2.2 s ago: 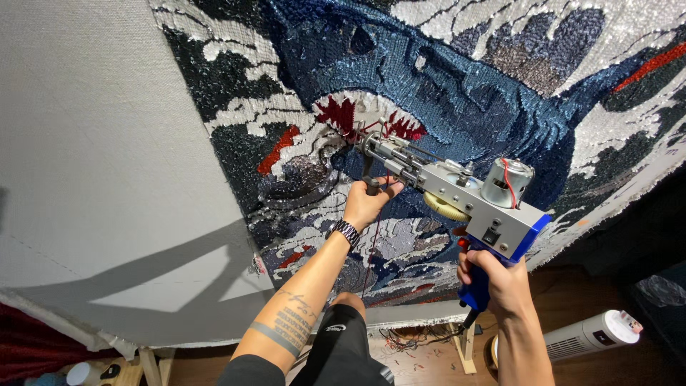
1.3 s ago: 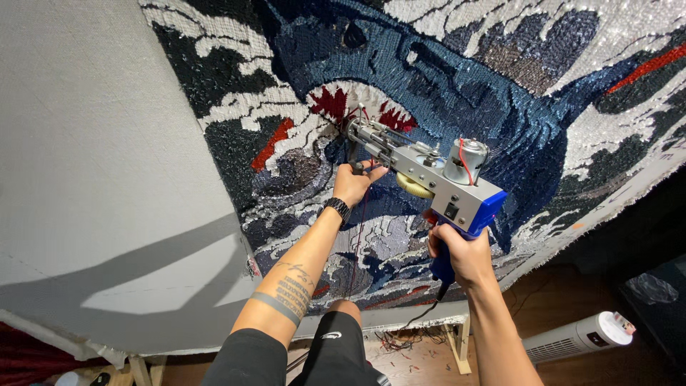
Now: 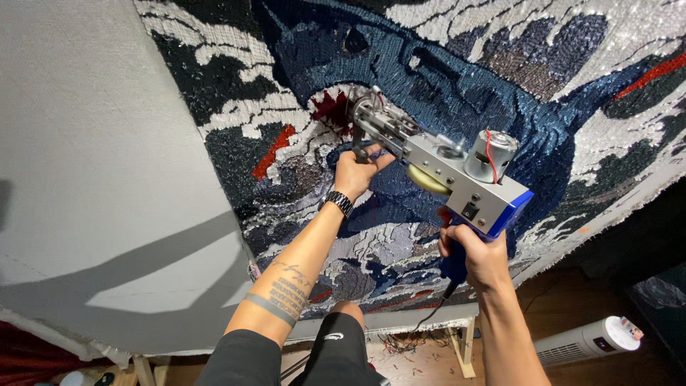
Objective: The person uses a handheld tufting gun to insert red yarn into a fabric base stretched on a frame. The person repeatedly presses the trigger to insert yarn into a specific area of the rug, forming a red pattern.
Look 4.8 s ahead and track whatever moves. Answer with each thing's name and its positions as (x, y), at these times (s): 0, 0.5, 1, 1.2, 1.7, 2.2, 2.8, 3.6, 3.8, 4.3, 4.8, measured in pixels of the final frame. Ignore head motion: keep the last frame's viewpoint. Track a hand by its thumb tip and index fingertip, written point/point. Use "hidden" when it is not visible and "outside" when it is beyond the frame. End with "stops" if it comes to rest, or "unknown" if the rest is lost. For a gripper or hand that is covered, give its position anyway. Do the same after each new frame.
silver and blue tufting gun: (446, 174) (451, 169) (477, 196) (495, 204) (486, 214) (460, 211) (458, 209) (438, 185) (444, 182) (450, 170) (453, 160)
left hand: (393, 159)/(383, 153) (381, 160)/(377, 160) (395, 162)/(399, 168) (410, 155)/(411, 165) (407, 185)/(400, 200) (400, 196)/(398, 191) (401, 196)/(397, 191) (391, 171)/(379, 166) (394, 168)/(389, 165) (395, 156)/(385, 151) (400, 147)/(390, 143)
right hand: (445, 229)/(445, 218) (450, 223)/(448, 213) (482, 254)/(467, 238) (497, 268)/(495, 253) (492, 280)/(486, 262) (468, 270)/(466, 251) (467, 268)/(467, 253) (438, 242)/(440, 227) (444, 238)/(445, 224) (447, 227)/(445, 212) (452, 221)/(447, 209)

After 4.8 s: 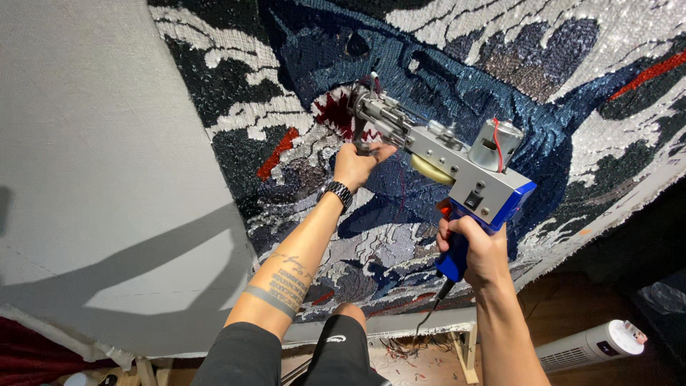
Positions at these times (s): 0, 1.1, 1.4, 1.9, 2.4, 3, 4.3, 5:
silver and blue tufting gun: (449, 163) (501, 201) (494, 210) (466, 216) (460, 205) (443, 190) (457, 166) (481, 185)
left hand: (399, 151)/(389, 147) (410, 158)/(411, 160) (413, 171)/(415, 173) (397, 191)/(398, 193) (395, 188)/(395, 188) (388, 175)/(384, 174) (383, 148)/(382, 156) (400, 158)/(401, 161)
right hand: (447, 221)/(443, 209) (503, 272)/(488, 238) (499, 279)/(483, 248) (473, 276)/(469, 255) (467, 266)/(466, 248) (445, 247)/(446, 237) (455, 222)/(451, 205) (485, 249)/(475, 252)

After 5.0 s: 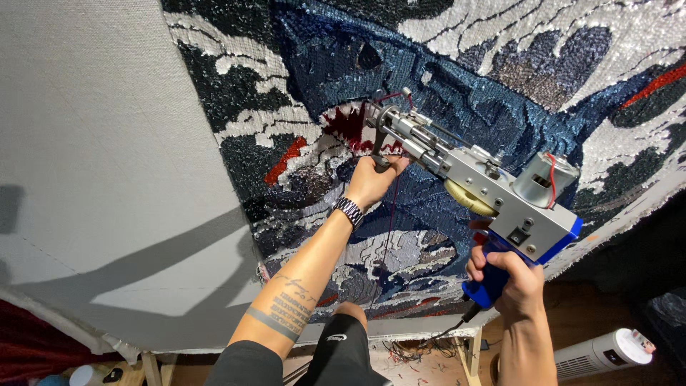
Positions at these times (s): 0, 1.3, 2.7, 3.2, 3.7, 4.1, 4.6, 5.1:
silver and blue tufting gun: (486, 190) (465, 215) (438, 197) (443, 197) (449, 184) (452, 179) (457, 170) (465, 169)
left hand: (403, 161)/(403, 165) (404, 201)/(395, 196) (389, 185)/(381, 181) (384, 182)/(380, 179) (390, 169)/(386, 164) (391, 161)/(386, 159) (394, 153)/(386, 150) (402, 151)/(390, 148)
right hand: (490, 256)/(479, 259) (474, 279)/(476, 257) (436, 250)/(439, 243) (442, 253)/(437, 238) (448, 240)/(447, 219) (452, 235)/(451, 216) (455, 226)/(452, 211) (462, 229)/(460, 211)

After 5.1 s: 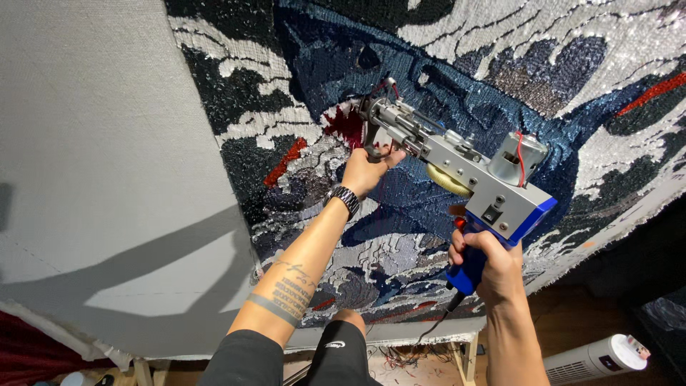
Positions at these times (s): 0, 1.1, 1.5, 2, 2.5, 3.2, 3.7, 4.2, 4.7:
silver and blue tufting gun: (465, 174) (484, 225) (469, 222) (455, 211) (441, 198) (449, 188) (457, 179) (465, 171) (481, 192)
left hand: (402, 155)/(390, 152) (417, 202)/(411, 198) (409, 206)/(402, 202) (401, 198)/(394, 195) (394, 187)/(385, 181) (396, 172)/(386, 166) (400, 163)/(389, 159) (403, 158)/(395, 150) (404, 165)/(399, 166)
right hand: (463, 232)/(461, 214) (490, 294)/(479, 267) (477, 287)/(473, 264) (462, 272)/(456, 251) (440, 256)/(434, 240) (448, 242)/(448, 221) (455, 236)/(454, 215) (461, 233)/(459, 206) (488, 254)/(473, 255)

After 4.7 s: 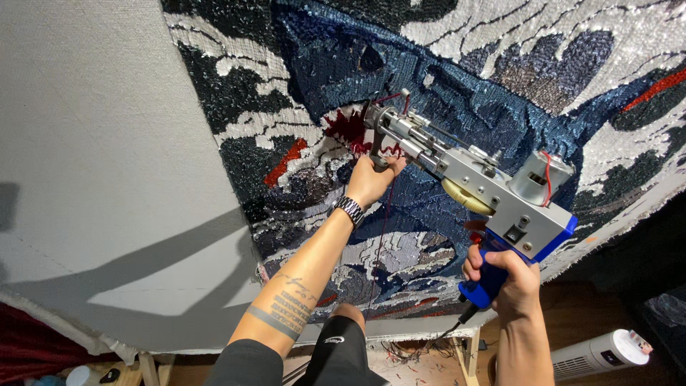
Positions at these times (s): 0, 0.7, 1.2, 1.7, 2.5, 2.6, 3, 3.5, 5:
silver and blue tufting gun: (483, 190) (489, 220) (465, 218) (450, 205) (444, 191) (444, 189) (449, 184) (454, 174) (496, 212)
left hand: (405, 162)/(400, 163) (414, 194)/(413, 190) (407, 202)/(397, 202) (403, 193)/(393, 187) (397, 179)/(386, 171) (398, 178)/(385, 170) (398, 170)/(388, 167) (398, 159)/(390, 156) (419, 183)/(416, 178)
right hand: (490, 252)/(476, 253) (496, 290)/(490, 261) (474, 283)/(470, 263) (455, 266)/(458, 252) (448, 250)/(440, 233) (447, 248)/(440, 231) (452, 243)/(449, 226) (457, 235)/(458, 219) (507, 280)/(486, 250)

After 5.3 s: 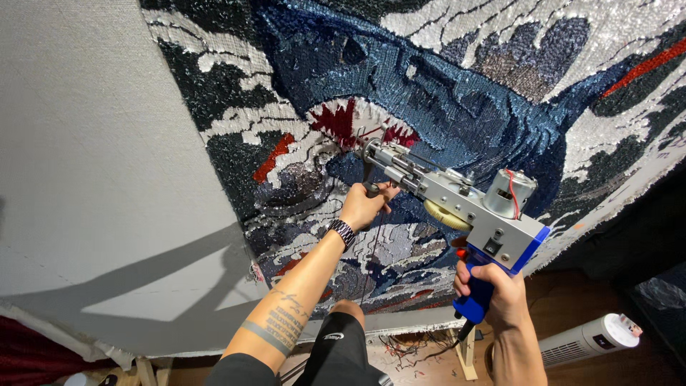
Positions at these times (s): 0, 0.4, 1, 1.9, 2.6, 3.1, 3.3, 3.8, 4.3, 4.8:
silver and blue tufting gun: (463, 208) (457, 204) (429, 187) (439, 180) (447, 168) (454, 167) (461, 171) (477, 183) (495, 197) (458, 203)
left hand: (397, 190)/(395, 197) (394, 190)/(391, 194) (380, 177)/(375, 175) (383, 165)/(379, 163) (387, 152)/(385, 150) (390, 149)/(383, 145) (393, 152)/(387, 147) (403, 156)/(400, 151) (417, 172)/(412, 171) (396, 195)/(393, 200)
right hand: (473, 271)/(467, 249) (467, 267)/(467, 246) (429, 242)/(430, 231) (442, 237)/(432, 220) (448, 223)/(441, 205) (457, 225)/(454, 209) (465, 229)/(459, 216) (489, 248)/(470, 249) (506, 269)/(502, 247) (472, 262)/(469, 246)

